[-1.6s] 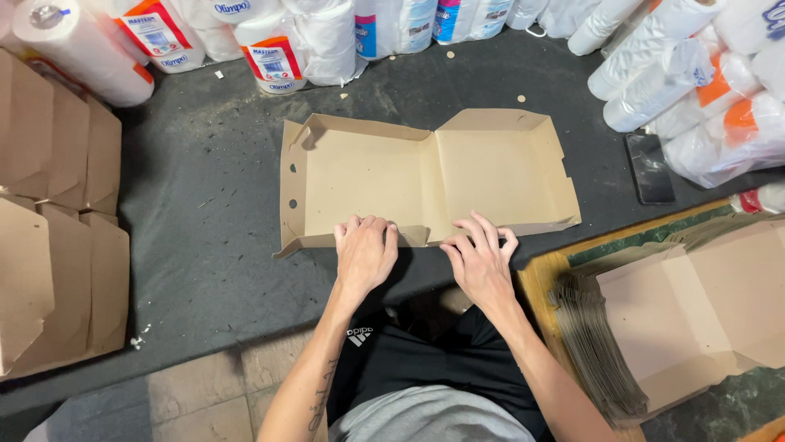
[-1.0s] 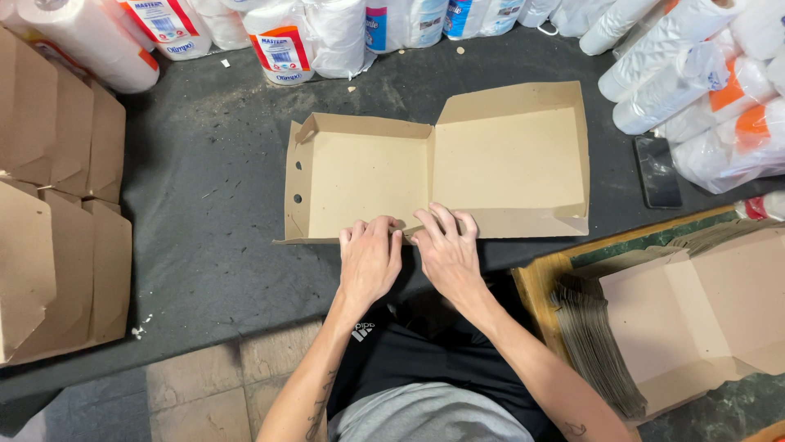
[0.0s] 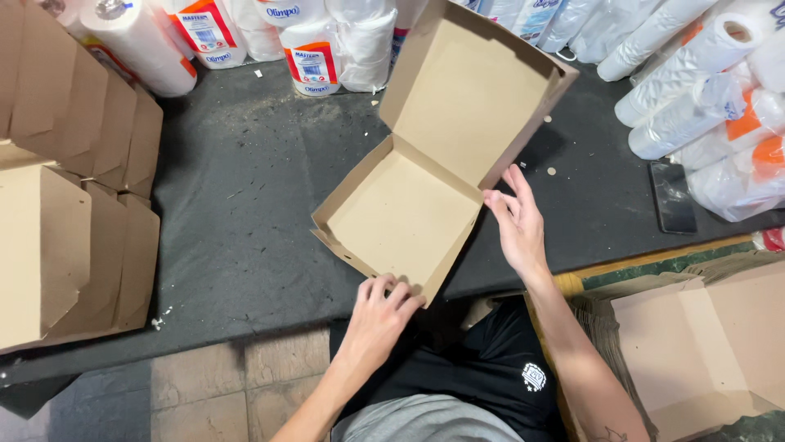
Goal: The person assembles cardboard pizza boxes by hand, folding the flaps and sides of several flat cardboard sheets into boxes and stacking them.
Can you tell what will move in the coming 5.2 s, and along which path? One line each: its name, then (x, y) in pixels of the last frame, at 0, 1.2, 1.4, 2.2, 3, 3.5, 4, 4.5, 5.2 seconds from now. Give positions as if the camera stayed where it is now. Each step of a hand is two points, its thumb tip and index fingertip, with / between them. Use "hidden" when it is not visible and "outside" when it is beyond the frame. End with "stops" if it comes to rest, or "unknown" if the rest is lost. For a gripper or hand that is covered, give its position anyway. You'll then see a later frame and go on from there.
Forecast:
brown cardboard pizza box: (439, 160) (443, 147) (444, 148) (444, 146) (443, 145) (445, 145) (444, 147) (431, 206) (443, 208)
left hand: (391, 315)/(419, 297) (356, 258)/(363, 253) (359, 255)/(367, 249) (382, 248)/(384, 240) (446, 257)/(450, 253) (384, 256)/(373, 238) (372, 262)/(376, 251) (342, 250)/(340, 222) (378, 246)/(369, 222)
right hand: (493, 197)/(510, 164) (490, 263)/(489, 260) (490, 263)/(488, 261) (485, 266)/(489, 262) (475, 263)/(470, 261) (495, 220)/(499, 205) (508, 162)/(509, 147) (522, 210)/(511, 195) (500, 205)/(500, 184)

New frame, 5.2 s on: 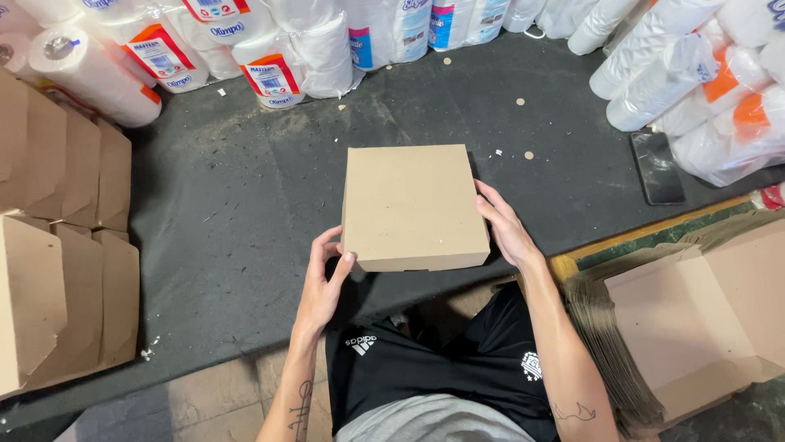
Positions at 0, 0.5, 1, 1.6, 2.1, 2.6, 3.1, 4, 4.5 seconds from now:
brown cardboard pizza box: (413, 206) (407, 195) (350, 215) outside outside hidden hidden hidden hidden
brown cardboard pizza box: (702, 317) (702, 317) (702, 317) (702, 317) (702, 317) (702, 317) (736, 298) (746, 306) (783, 298)
left hand: (350, 254)/(341, 229) (360, 264)/(340, 234) (309, 276)/(286, 264) outside outside (203, 306)/(190, 311) (388, 291)/(383, 274) (391, 289)/(389, 282) (393, 287)/(390, 281)
right hand: (470, 197)/(472, 174) (466, 211)/(466, 183) (452, 247)/(447, 226) (448, 246)/(443, 238) (441, 246)/(439, 240) (535, 274)/(542, 278) (617, 312)/(619, 309) (633, 312)/(633, 336) (733, 323)/(729, 344)

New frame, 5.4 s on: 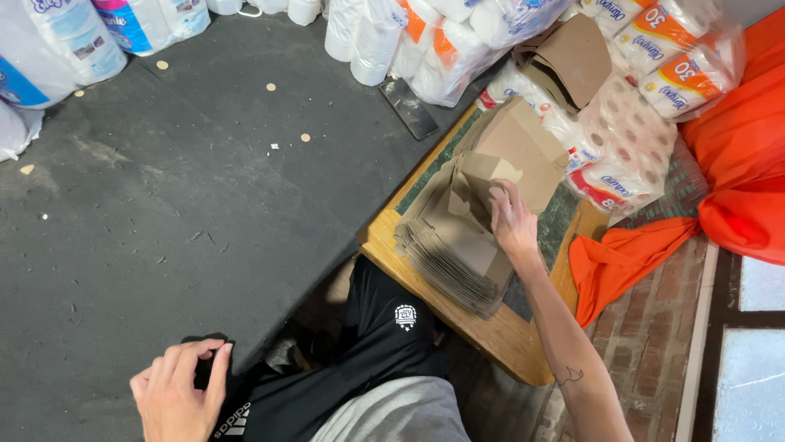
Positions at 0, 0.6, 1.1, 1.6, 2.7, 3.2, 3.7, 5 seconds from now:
brown cardboard pizza box: (505, 172) (517, 171) (621, 118) (315, 225) (186, 258) (208, 244) (218, 244) (225, 224)
left hand: (226, 349)/(220, 346) (224, 349)/(221, 344) (222, 350)/(220, 350) (190, 376)/(192, 339) (225, 329)/(230, 323) (249, 296)/(252, 294) (263, 292)/(256, 287) (163, 361)/(157, 357)
right hand: (494, 199)/(497, 191) (531, 217)/(520, 203) (708, 210)/(693, 176) (600, 287)/(580, 252) (288, 301)/(291, 289) (291, 279)/(289, 276) (304, 278)/(288, 278) (227, 309)/(231, 311)

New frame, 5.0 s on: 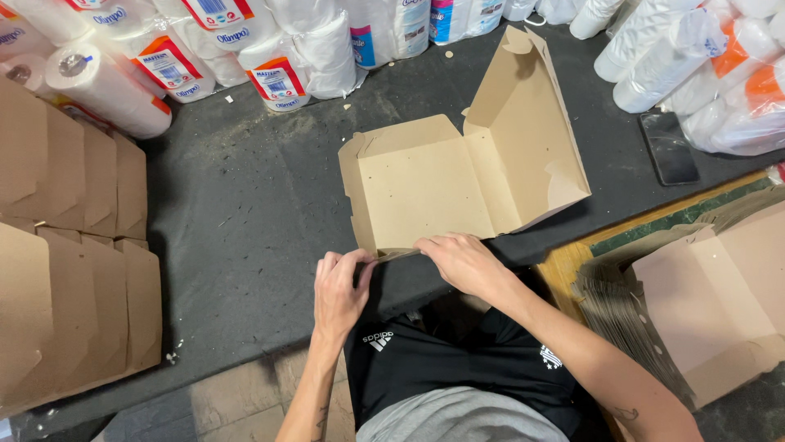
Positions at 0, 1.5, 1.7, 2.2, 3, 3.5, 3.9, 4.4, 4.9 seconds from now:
brown cardboard pizza box: (478, 178) (431, 166) (416, 169) (412, 179) (430, 190) (422, 183) (415, 179) (394, 162) (390, 154)
left hand: (372, 262)/(371, 258) (451, 256)/(429, 249) (464, 254)/(445, 247) (472, 255)/(456, 248) (398, 255)/(397, 252) (395, 245)/(395, 254) (391, 253)/(391, 238) (371, 305)/(356, 289) (440, 314)/(435, 289)
right hand: (424, 250)/(423, 254) (498, 326)/(499, 277) (533, 291)/(530, 285) (538, 270)/(535, 255) (485, 265)/(484, 247) (426, 247)/(427, 244) (412, 247)/(411, 243) (435, 209)/(435, 197) (457, 299)/(420, 274)

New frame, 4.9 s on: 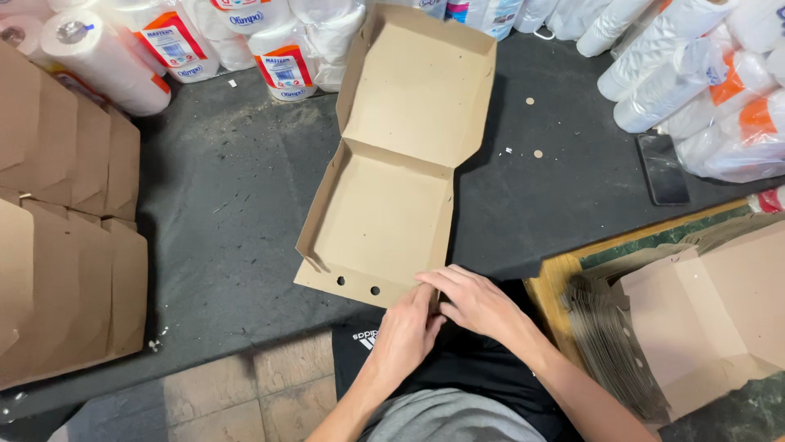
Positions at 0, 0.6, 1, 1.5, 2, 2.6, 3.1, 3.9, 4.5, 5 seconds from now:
brown cardboard pizza box: (399, 157) (418, 159) (421, 155) (419, 152) (417, 153) (415, 151) (417, 150) (420, 150) (421, 150) (430, 169)
left hand: (437, 320)/(434, 295) (347, 296)/(350, 289) (339, 279)/(348, 273) (351, 261)/(352, 258) (350, 259)/(353, 246) (356, 261)/(357, 249) (349, 263)/(355, 261) (360, 263)/(364, 255) (362, 266)/(363, 265) (362, 262)/(365, 258)
right hand: (455, 307)/(420, 279) (474, 283)/(470, 278) (479, 275)/(478, 260) (472, 265)/(468, 261) (437, 269)/(437, 255) (384, 266)/(371, 250) (460, 275)/(461, 260) (469, 271)/(471, 256) (474, 148)/(487, 129) (487, 205)/(494, 179)

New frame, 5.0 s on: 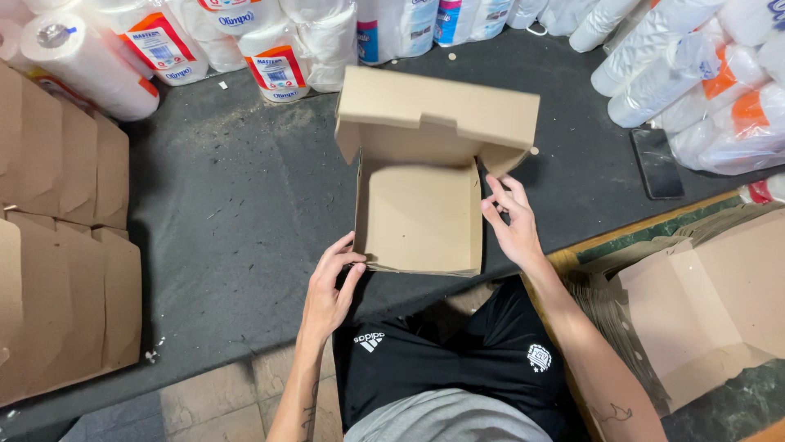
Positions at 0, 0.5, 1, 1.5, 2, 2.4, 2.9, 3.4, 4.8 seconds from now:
brown cardboard pizza box: (427, 169) (419, 213) (405, 212) (240, 245) outside outside (58, 285) hidden hidden
brown cardboard pizza box sheet: (708, 304) (708, 304) (708, 304) (708, 304) (708, 304) (708, 304) (708, 304) (761, 293) outside
left hand: (362, 265)/(364, 260) (338, 245)/(353, 251) (351, 273)/(328, 243) (222, 350)/(199, 368) outside outside (258, 295)/(245, 304) (385, 288)/(376, 279) (385, 286)/(377, 279)
right hand: (485, 204)/(491, 177) (479, 220)/(491, 208) (457, 260)/(468, 209) (438, 246)/(438, 228) (437, 247)/(436, 244) (437, 246)/(436, 244) (540, 288)/(540, 287) (633, 296)/(643, 288) outside

